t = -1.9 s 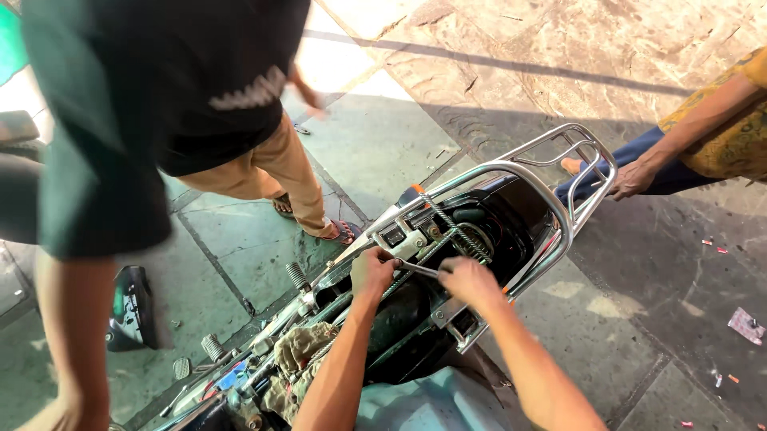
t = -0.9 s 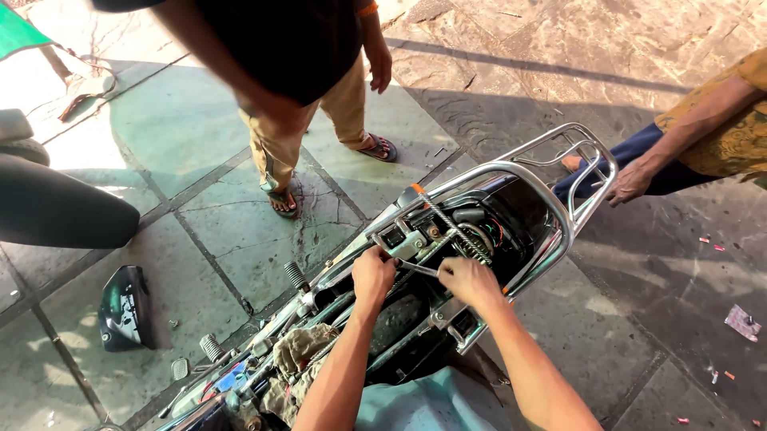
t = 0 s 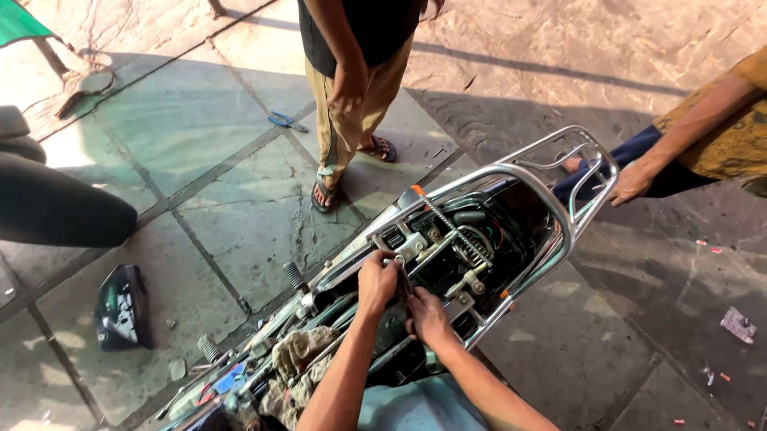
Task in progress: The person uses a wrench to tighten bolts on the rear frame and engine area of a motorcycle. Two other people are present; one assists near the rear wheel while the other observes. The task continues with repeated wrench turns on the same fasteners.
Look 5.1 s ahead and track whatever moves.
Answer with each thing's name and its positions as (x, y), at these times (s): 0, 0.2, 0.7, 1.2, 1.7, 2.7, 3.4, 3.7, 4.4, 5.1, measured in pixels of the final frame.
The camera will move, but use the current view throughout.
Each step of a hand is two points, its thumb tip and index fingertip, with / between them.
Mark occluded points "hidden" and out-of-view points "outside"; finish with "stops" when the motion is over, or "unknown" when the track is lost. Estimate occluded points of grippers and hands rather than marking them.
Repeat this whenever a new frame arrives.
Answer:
silver ring wrench: (409, 299) (429, 281) (423, 277) (425, 261) (403, 318) (430, 265) (425, 286) (420, 289) (432, 267) (436, 273)
left hand: (397, 256)/(395, 254) (398, 259)/(395, 261) (391, 261)/(384, 262) stops
right hand: (408, 294)/(404, 301) (429, 281)/(430, 293) (423, 272)/(427, 278) (427, 264)/(434, 264) (400, 297)/(396, 296) (433, 267)/(435, 270) (425, 288)/(432, 295) (422, 285)/(422, 292) (439, 270)/(440, 273) (440, 278)/(443, 280)

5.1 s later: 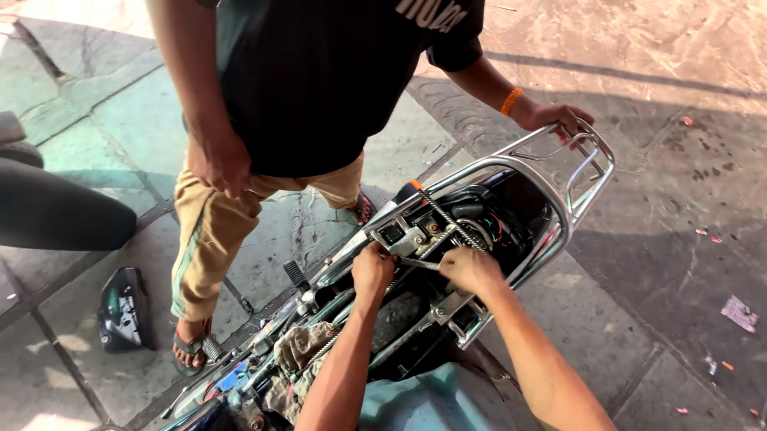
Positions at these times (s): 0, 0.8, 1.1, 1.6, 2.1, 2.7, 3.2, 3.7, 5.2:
silver ring wrench: (439, 267) (432, 262) (405, 302) (431, 266) (419, 296) (427, 256) (398, 304) (426, 276) (430, 266)
left hand: (394, 255)/(386, 253) (393, 255)/(386, 250) (391, 256)/(391, 250) (392, 256)/(387, 253) (389, 255)/(388, 251) (392, 256)/(384, 251) (396, 256)/(391, 254) (395, 256)/(388, 257) (399, 244)/(398, 239)
right hand: (443, 272)/(446, 274) (440, 264)/(441, 269) (406, 298)/(401, 306) (435, 269)/(444, 281) (422, 291)/(421, 290) (430, 259)/(435, 265) (403, 302)/(398, 315) (428, 278)/(435, 288) (432, 268)/(439, 279)

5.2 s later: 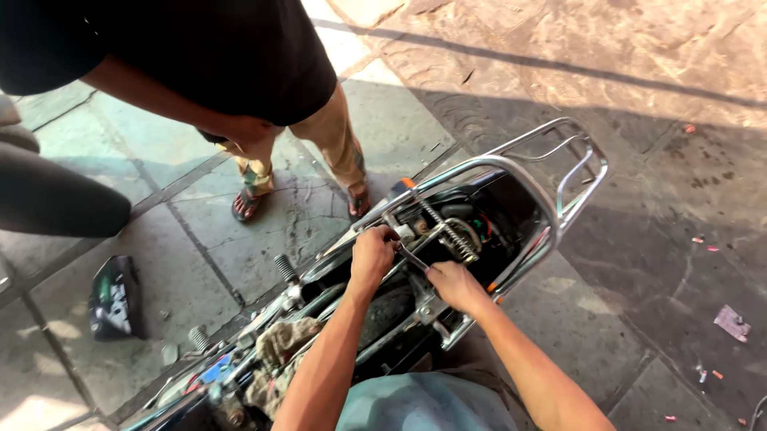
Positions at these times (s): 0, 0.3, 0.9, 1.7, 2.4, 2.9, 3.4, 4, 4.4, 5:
silver ring wrench: (427, 269) (438, 252) (429, 305) (441, 253) (437, 265) (388, 286) (418, 286) (443, 269) (417, 289) (396, 293)
right hand: (428, 272)/(435, 283) (437, 257)/(445, 260) (429, 303)/(418, 307) (450, 257)/(449, 263) (440, 271)/(439, 269) (392, 292)/(383, 294) (415, 278)/(411, 285) (447, 284)/(448, 281) (418, 299)/(417, 300) (397, 301)/(392, 303)

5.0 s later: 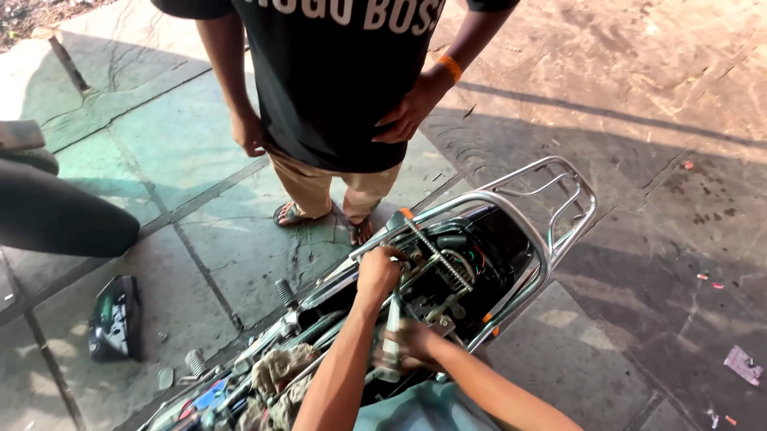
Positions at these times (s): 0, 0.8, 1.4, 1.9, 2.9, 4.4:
silver ring wrench: (393, 320) (427, 311) (400, 332) (401, 329) (456, 292) (373, 314)
right hand: (394, 328)/(388, 330) (444, 331)/(441, 330) (407, 371)/(397, 367) (404, 361)/(400, 365) (508, 316)/(502, 319) (346, 345)/(340, 357)

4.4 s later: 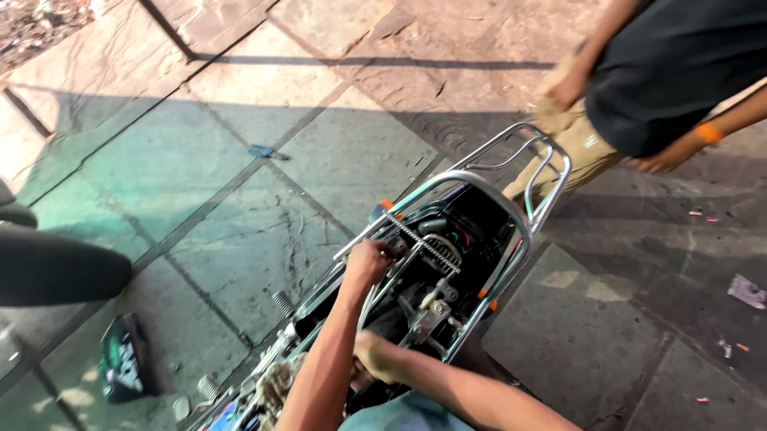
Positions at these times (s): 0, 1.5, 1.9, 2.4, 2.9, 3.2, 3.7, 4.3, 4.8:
silver ring wrench: (366, 309) (430, 262) (403, 311) (421, 296) (372, 307) (398, 317) (387, 312) (433, 270) (325, 323)
left hand: (386, 258)/(394, 250) (378, 259)/(375, 259) (383, 260)/(382, 254) (385, 263)/(382, 261) (390, 257)/(392, 253) (385, 259)/(385, 253) stops
right hand: (344, 343)/(340, 357) (436, 266)/(433, 264) (396, 296)/(392, 299) (430, 304)/(433, 306) (372, 308)/(366, 310) (394, 316)/(390, 320) (390, 306)/(382, 305) (440, 271)/(444, 273) (343, 325)/(342, 326)

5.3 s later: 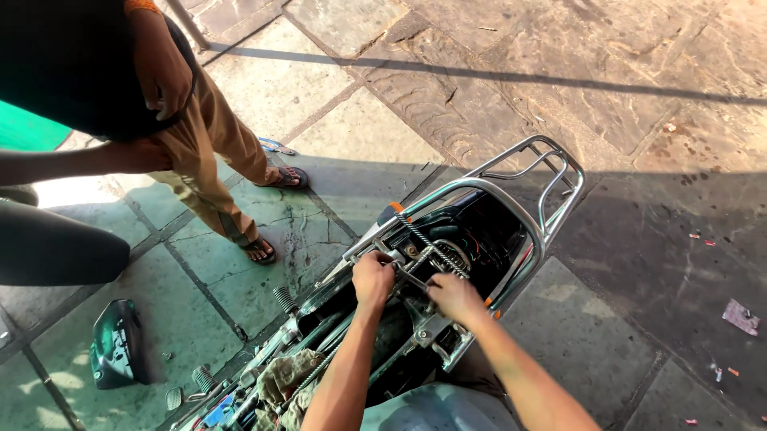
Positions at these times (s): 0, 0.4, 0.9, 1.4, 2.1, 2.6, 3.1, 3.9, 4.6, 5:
silver ring wrench: (427, 289) (425, 292) (427, 291) (384, 308) (413, 308) (429, 291) (433, 284) (433, 277) (431, 293) (423, 300)
right hand: (426, 290)/(424, 289) (423, 292)/(421, 291) (426, 300)/(423, 293) (374, 316)/(364, 319) (414, 298)/(409, 303) (432, 295)/(434, 300) (431, 289)/(438, 294) (443, 278)/(447, 288) (435, 291)/(437, 301) (423, 301)/(425, 320)

